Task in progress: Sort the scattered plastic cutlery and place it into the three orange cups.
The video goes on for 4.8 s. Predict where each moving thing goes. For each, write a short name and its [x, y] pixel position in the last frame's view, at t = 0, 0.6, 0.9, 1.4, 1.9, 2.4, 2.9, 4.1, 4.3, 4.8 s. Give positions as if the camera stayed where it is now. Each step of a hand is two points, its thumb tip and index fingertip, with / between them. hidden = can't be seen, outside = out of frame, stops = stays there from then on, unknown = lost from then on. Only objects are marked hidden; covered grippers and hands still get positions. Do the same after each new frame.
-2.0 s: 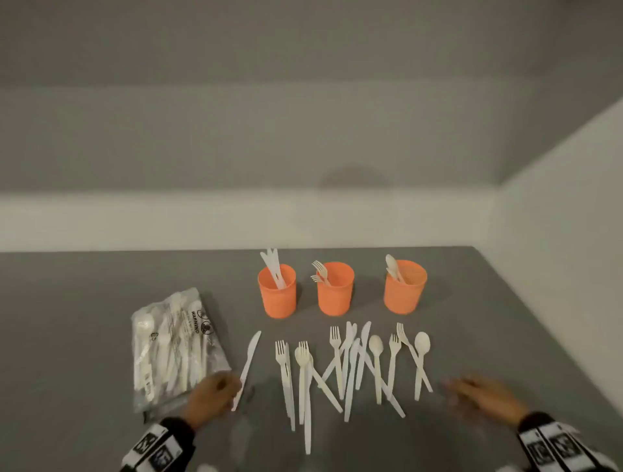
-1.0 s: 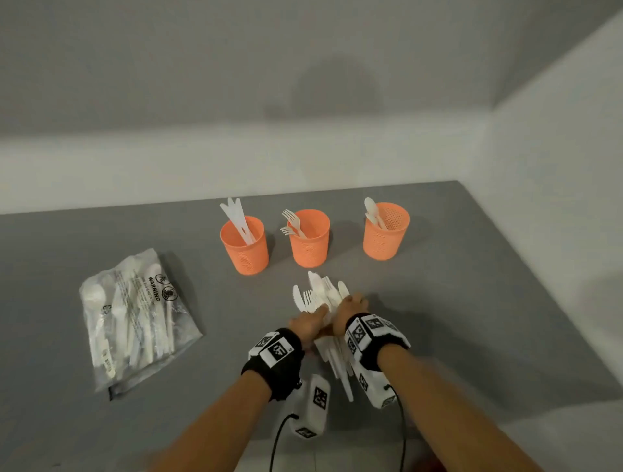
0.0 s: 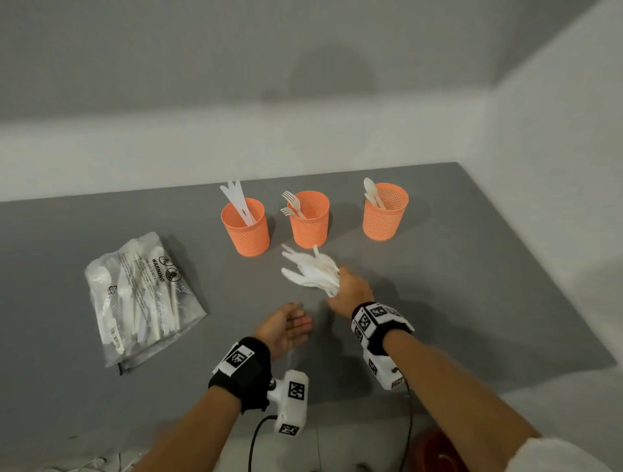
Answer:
bunch of white plastic cutlery: [316, 273] [343, 246] [337, 251] [347, 253] [347, 268] [352, 280] [349, 275] [320, 252] [323, 251] [335, 241]
bunch of white plastic knives: hidden hidden hidden hidden [313, 238] [290, 247] [303, 248] [276, 208] [258, 193] [285, 206]
left hand: [300, 304]/[309, 314] [311, 289]/[336, 293] [323, 279]/[342, 275] [326, 291]/[341, 297] [319, 243]/[324, 262] [283, 223]/[303, 227] [314, 241]/[320, 248] [296, 200]/[295, 210] [263, 175]/[273, 188] [310, 205]/[295, 217]
right hand: [329, 292]/[336, 276] [316, 262]/[329, 246] [308, 264]/[328, 246] [319, 271]/[323, 269] [321, 281]/[322, 268] [332, 292]/[332, 295] [328, 286]/[327, 286] [302, 256]/[302, 257] [305, 256]/[305, 258] [316, 244]/[321, 248]

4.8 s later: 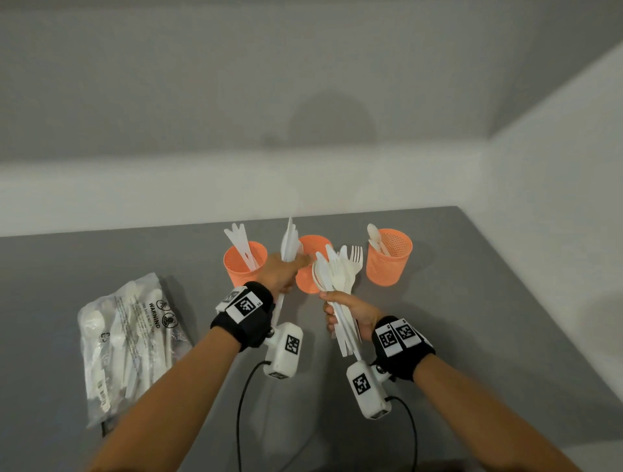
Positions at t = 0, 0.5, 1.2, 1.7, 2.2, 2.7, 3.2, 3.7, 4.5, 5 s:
bunch of white plastic cutlery: [339, 292] [339, 297] [334, 290] [331, 284] [324, 279] [323, 277] [323, 278] [315, 282] stops
bunch of white plastic knives: [288, 255] [300, 251] [273, 243] [287, 246] [238, 221] [210, 193] [241, 244] [237, 248] [237, 248] hidden
pair of white plastic knives: hidden hidden hidden hidden hidden hidden hidden hidden [298, 226] [275, 198]
left hand: [313, 254]/[299, 267] [310, 272]/[303, 273] [283, 228]/[289, 242] [309, 250]/[300, 258] [240, 204]/[246, 214] [224, 172]/[218, 190] [243, 222]/[235, 221] [302, 244]/[302, 251] [303, 228]/[303, 232] [294, 198]/[293, 201]
right hand: [319, 294]/[324, 299] [316, 300]/[324, 308] [312, 297]/[316, 298] [309, 291]/[313, 293] [305, 289]/[312, 291] [307, 285]/[305, 284] [304, 288]/[304, 286] [293, 293]/[291, 290] [304, 291]/[301, 286] [305, 297]/[302, 295]

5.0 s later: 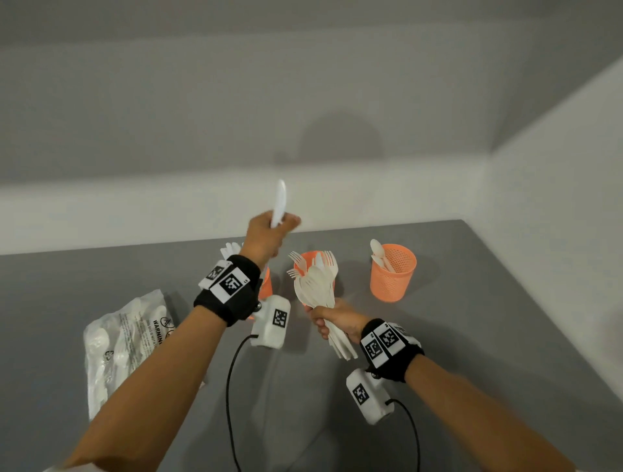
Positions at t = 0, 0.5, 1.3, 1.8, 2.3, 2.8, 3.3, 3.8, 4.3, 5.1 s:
bunch of white plastic cutlery: [322, 300] [323, 299] [329, 293] [333, 289] [319, 293] [327, 300] [328, 301] [326, 300] [335, 298] [324, 295]
pair of white plastic knives: [277, 216] [281, 228] [209, 216] [245, 261] hidden hidden hidden hidden hidden hidden
bunch of white plastic forks: hidden hidden hidden hidden hidden [286, 286] [295, 277] [289, 298] [269, 274] [283, 275]
left hand: [297, 216]/[295, 219] [293, 222]/[289, 229] [215, 204]/[219, 207] [238, 245]/[240, 249] [302, 270]/[300, 286] [270, 264]/[282, 262] [310, 279]/[306, 282] [303, 283]/[303, 287] [277, 251]/[279, 263] [292, 243]/[301, 261]
right hand: [309, 315]/[306, 313] [312, 317]/[307, 313] [310, 298]/[311, 299] [312, 288]/[313, 290] [301, 291]/[302, 297] [308, 293]/[306, 302] [305, 298]/[308, 304] [305, 295]/[308, 306] [310, 300]/[315, 303] [304, 304]/[297, 303]

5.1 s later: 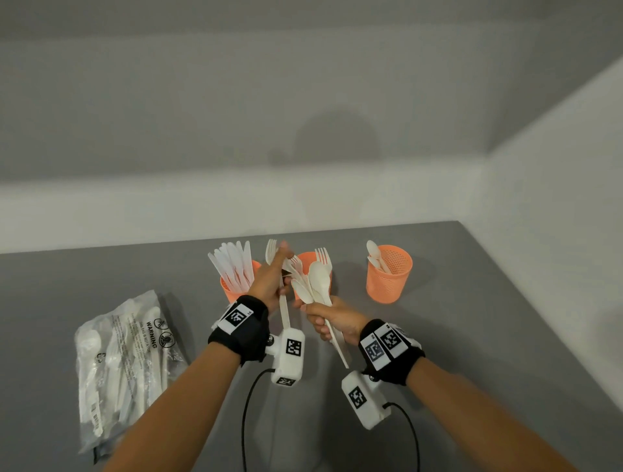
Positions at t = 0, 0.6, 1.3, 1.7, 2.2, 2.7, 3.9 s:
bunch of white plastic cutlery: [320, 297] [318, 302] [318, 305] [315, 308] [329, 304] [346, 296] [395, 241]
bunch of white plastic forks: [278, 277] [259, 254] [281, 266] [255, 250] [295, 266] [294, 262] [314, 251]
left hand: [288, 245]/[297, 263] [277, 236]/[277, 241] [301, 254]/[305, 260] [250, 222]/[260, 236] [312, 284]/[300, 287] [314, 252]/[318, 259] [320, 243]/[314, 233]
right hand: [300, 306]/[293, 305] [297, 312]/[288, 316] [295, 311]/[294, 314] [292, 320]/[299, 321] [308, 312]/[304, 311] [326, 303]/[320, 304] [385, 240]/[390, 234]

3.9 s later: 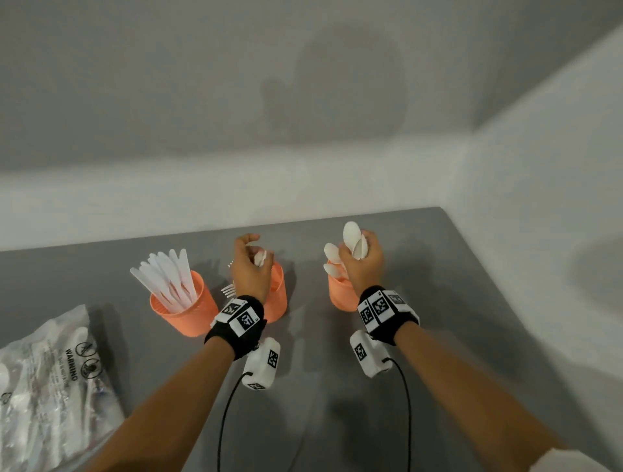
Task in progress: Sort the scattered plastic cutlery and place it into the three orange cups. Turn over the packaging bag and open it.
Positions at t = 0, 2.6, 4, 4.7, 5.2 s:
bunch of white plastic forks: [258, 261] [254, 275] stops

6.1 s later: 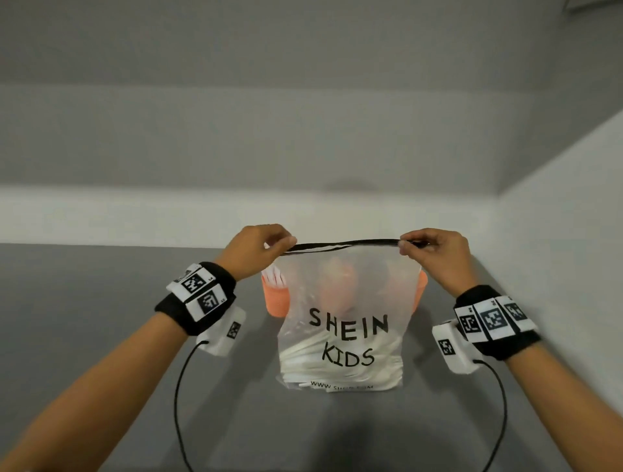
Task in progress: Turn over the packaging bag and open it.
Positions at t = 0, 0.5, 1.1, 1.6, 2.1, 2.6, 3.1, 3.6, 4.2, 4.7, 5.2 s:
translucent SHEIN KIDS zip bag of cutlery: [343, 316] [347, 319] [349, 333] [356, 346] [352, 354] [355, 369] [350, 377] [349, 375] [348, 377] [350, 382] [351, 375]
left hand: [297, 240]/[290, 247] [333, 244]/[318, 262] [326, 301]/[321, 282] [311, 290]/[313, 285] [316, 328]/[314, 338] [337, 349]/[325, 362] [302, 324]/[310, 335] [336, 388]/[316, 392] [308, 345]/[295, 352] [323, 346]/[317, 350] [360, 368]/[343, 408]
right hand: [400, 242]/[400, 238] [410, 249]/[409, 240] [413, 258]/[407, 259] [374, 342]/[380, 348] [402, 315]/[390, 316] [414, 340]/[403, 337] [366, 386]/[382, 392] [400, 341]/[399, 342] [382, 355]/[386, 362] [374, 381]/[372, 429] [360, 344]/[371, 318]

